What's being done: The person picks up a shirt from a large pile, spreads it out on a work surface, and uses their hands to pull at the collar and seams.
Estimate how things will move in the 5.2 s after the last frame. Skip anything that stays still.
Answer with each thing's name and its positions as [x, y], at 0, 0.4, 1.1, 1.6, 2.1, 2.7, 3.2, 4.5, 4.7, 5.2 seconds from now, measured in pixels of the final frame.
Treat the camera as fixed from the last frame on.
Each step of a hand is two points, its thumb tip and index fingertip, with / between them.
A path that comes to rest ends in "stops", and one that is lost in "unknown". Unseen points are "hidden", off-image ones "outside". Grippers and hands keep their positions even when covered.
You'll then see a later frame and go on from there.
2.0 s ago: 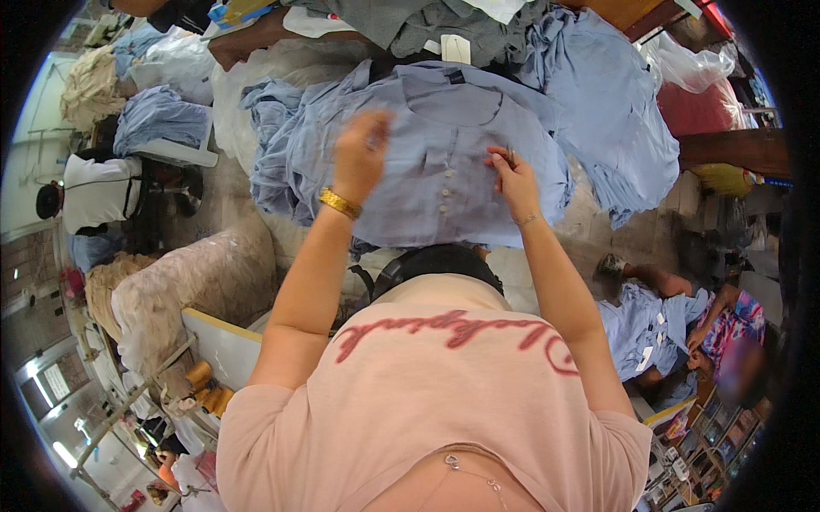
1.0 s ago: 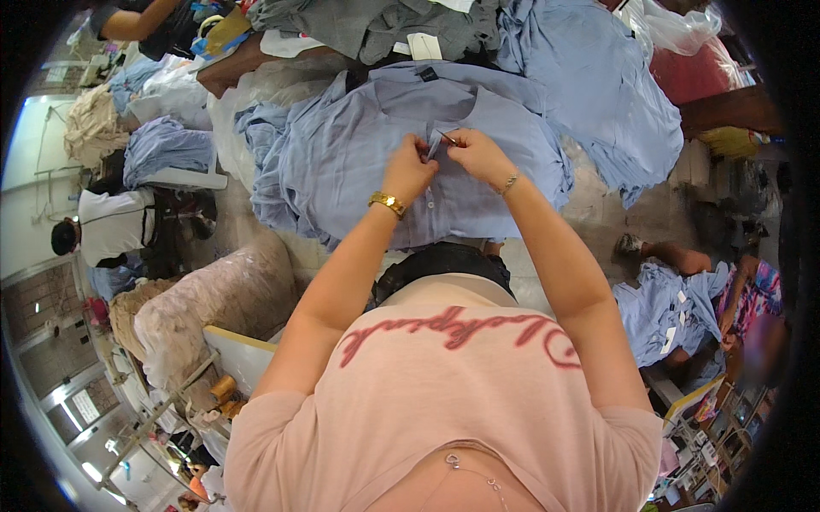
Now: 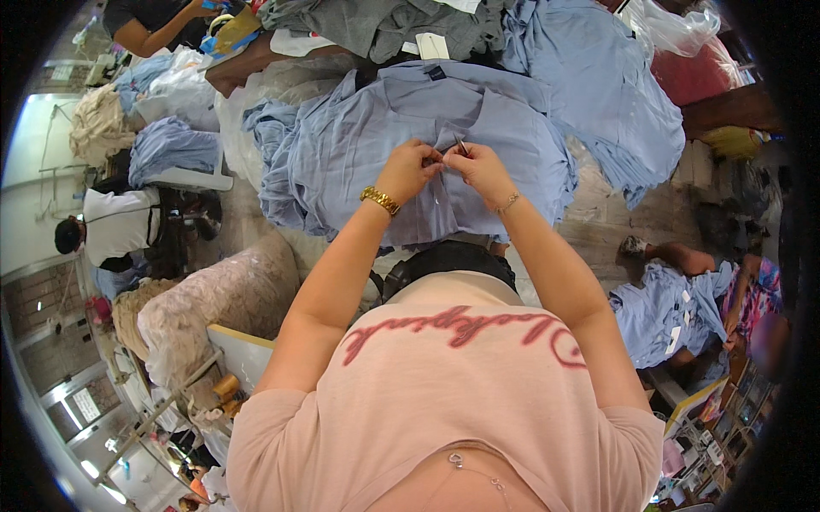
light blue buttoned shirt: [425, 159] [427, 159] [427, 158] [426, 158] [429, 158] [429, 158] [430, 161] [578, 212] [621, 200] outside
small thread snips: [461, 147] [454, 169] [443, 158] [443, 154] [485, 144] [480, 180] [563, 242] [757, 291] [767, 234] hidden
left hand: [437, 166]/[438, 159] [433, 152]/[431, 152] [434, 151]/[432, 153] [432, 153]/[431, 153] [401, 141]/[410, 150] [328, 194]/[308, 173] [317, 202]/[317, 206] [368, 77]/[364, 58] [513, 84]/[521, 38] outside
right hand: [446, 157]/[446, 163] [454, 171]/[462, 168] [446, 163]/[455, 159] [447, 160]/[448, 154] [478, 149]/[482, 145] [471, 179]/[477, 178] [556, 237]/[552, 236] [750, 271]/[750, 268] [753, 234]/[757, 219] [762, 135]/[762, 124]

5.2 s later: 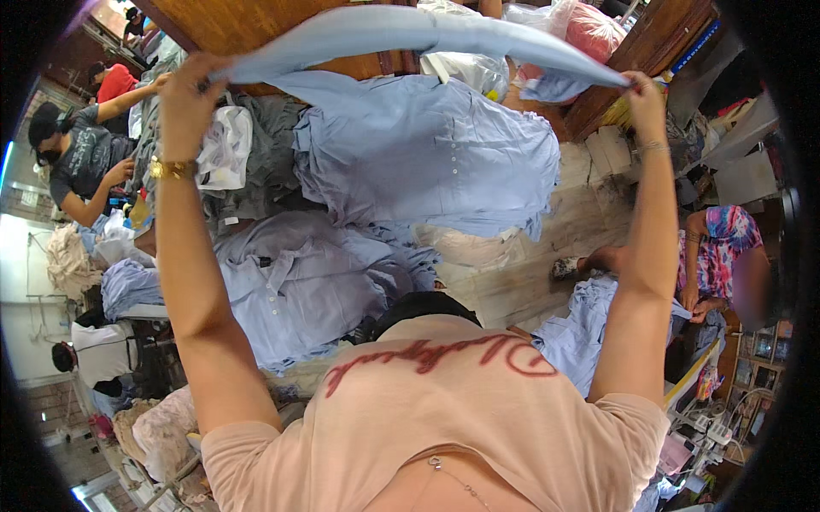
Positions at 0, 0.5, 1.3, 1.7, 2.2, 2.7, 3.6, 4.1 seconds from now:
light blue buttoned shirt: [416, 32] [436, 145] [419, 137] [291, 249] stops
light blue buttoned shirt: [305, 289] [305, 289] [305, 289] [305, 289] [292, 285] [289, 292] [187, 297] [168, 251]
small thread snips: hidden hidden hidden [431, 264] [413, 302] [416, 276] outside hidden
left hand: [223, 86]/[228, 65] [333, 215]/[341, 207] [346, 152]/[343, 133] [186, 312]/[186, 306] [223, 336]/[221, 335] [210, 327]/[217, 336] [70, 332]/[67, 311] [68, 309]/[56, 298]
right hand: [624, 89]/[618, 75] [544, 193]/[540, 187] [470, 217]/[460, 206] [426, 273]/[423, 274] [406, 290]/[412, 295] [426, 270]/[431, 277] outside [325, 32]/[351, 35]

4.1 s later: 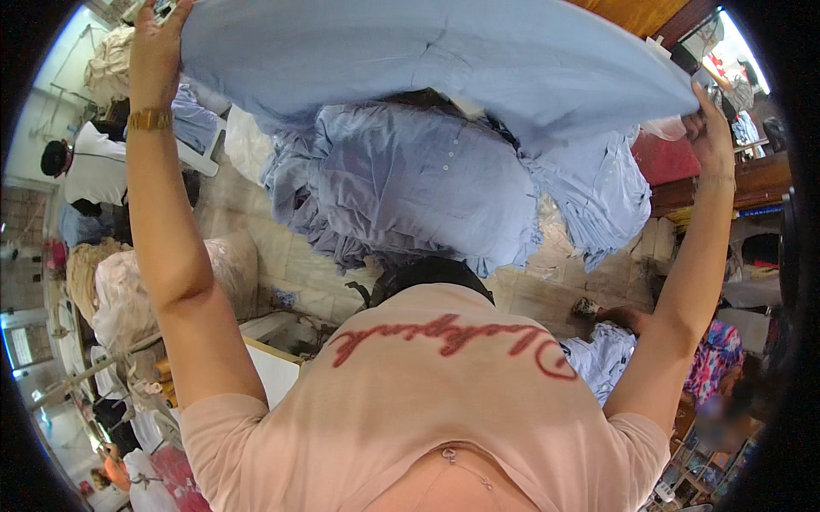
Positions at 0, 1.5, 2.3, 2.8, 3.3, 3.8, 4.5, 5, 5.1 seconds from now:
light blue buttoned shirt: [429, 54] [448, 52] [445, 37] [425, 183] [430, 187] stops
small thread snips: hidden [731, 155] [703, 80] [566, 260] hidden hidden [460, 211] [474, 206] [479, 213]
left hand: [194, 3]/outside [169, 26]/[165, 8] outside [282, 230]/[280, 217] [382, 186]/[392, 171] [413, 159]/[424, 143] [437, 214]/[451, 175] [421, 184]/[427, 161] [414, 188]/[414, 175]
right hand: [692, 85]/[691, 93] [707, 135]/[709, 120] [683, 68]/[684, 71] [560, 250]/[562, 254] [512, 225]/[513, 209] [474, 176]/[470, 163] [461, 214]/[457, 202] [467, 208]/[467, 201] [469, 216]/[470, 209]

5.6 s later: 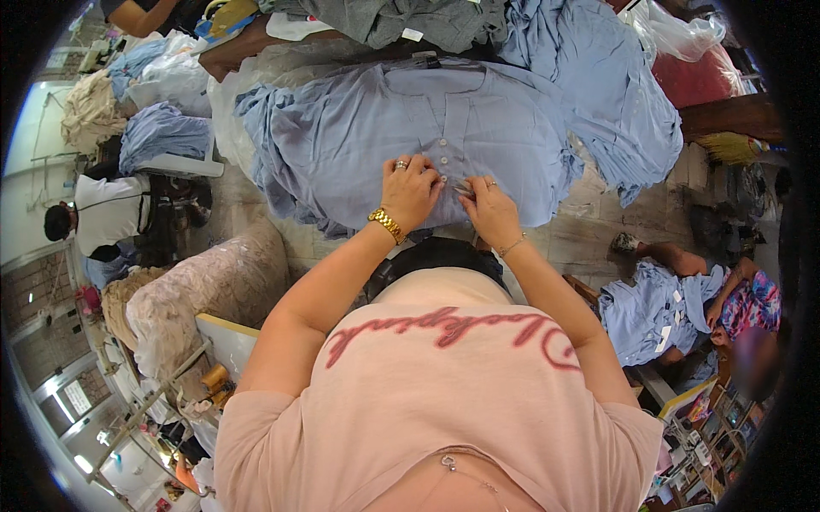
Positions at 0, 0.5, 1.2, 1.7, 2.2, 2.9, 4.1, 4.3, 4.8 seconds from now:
small thread snips: [463, 189] [453, 184] [467, 174] [455, 162] [470, 156] [453, 145] [500, 168] [502, 170] hidden
left hand: [441, 188]/[434, 181] [439, 187]/[434, 185] [418, 154]/[420, 152] [440, 150]/[440, 149] [411, 116]/[417, 102] [436, 128]/[436, 126] [391, 183]/[400, 179] [392, 186]/[401, 182] [413, 203]/[419, 197]
right hand: [465, 199]/[472, 185] [454, 191]/[463, 186] [464, 184]/[471, 177] [456, 166]/[466, 164] [462, 162]/[471, 156] [449, 148]/[462, 147] [499, 172]/[497, 166] [498, 174]/[496, 167] [460, 160]/[461, 153]

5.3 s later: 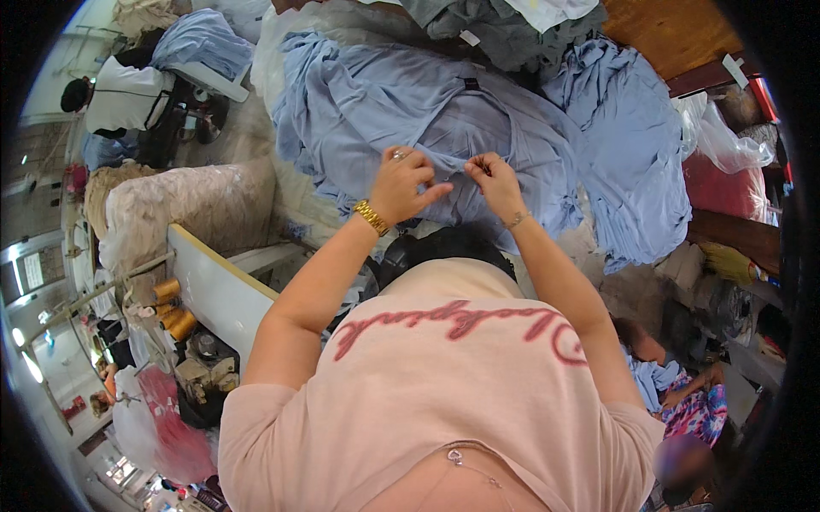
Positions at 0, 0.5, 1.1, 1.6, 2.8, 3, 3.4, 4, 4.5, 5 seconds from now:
small thread snips: hidden hidden hidden hidden [466, 185] [483, 193] [491, 207] [486, 201] stops
left hand: [438, 188]/[433, 181] [453, 161]/[449, 161] [454, 165]/[450, 161] [452, 160]/[448, 157] [450, 180]/[452, 174] [455, 183]/[456, 179] [451, 186]/[448, 183] stops
right hand: [467, 167]/[470, 167] [472, 161]/[477, 161] [475, 169]/[477, 167] [460, 174]/[468, 166] [469, 181]/[468, 177] [474, 186]/[476, 184] [479, 199]/[484, 196] [469, 198]/[467, 196] [471, 196]/[469, 195] [470, 192]/[468, 191]

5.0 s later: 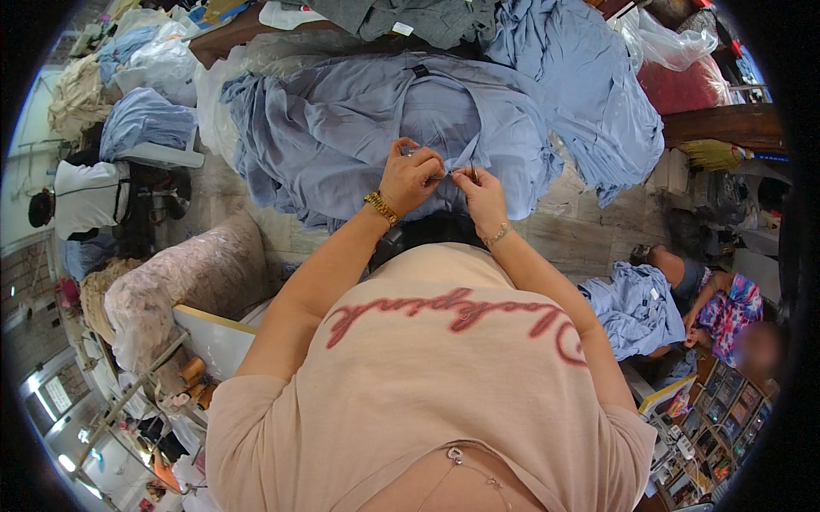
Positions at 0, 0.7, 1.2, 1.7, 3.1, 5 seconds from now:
small thread snips: [473, 175] [471, 175] [470, 177] [474, 173] [458, 137] [463, 161]
left hand: [437, 176]/[436, 174] [438, 176]/[437, 175] [440, 177]/[439, 173] [436, 174]/[437, 169] [432, 138]/[430, 138] [431, 139]/[430, 136]
right hand: [455, 175]/[453, 175] [455, 180]/[453, 184] [457, 182]/[455, 186] [452, 176]/[451, 180] [444, 139]/[444, 134] [453, 133]/[441, 157]

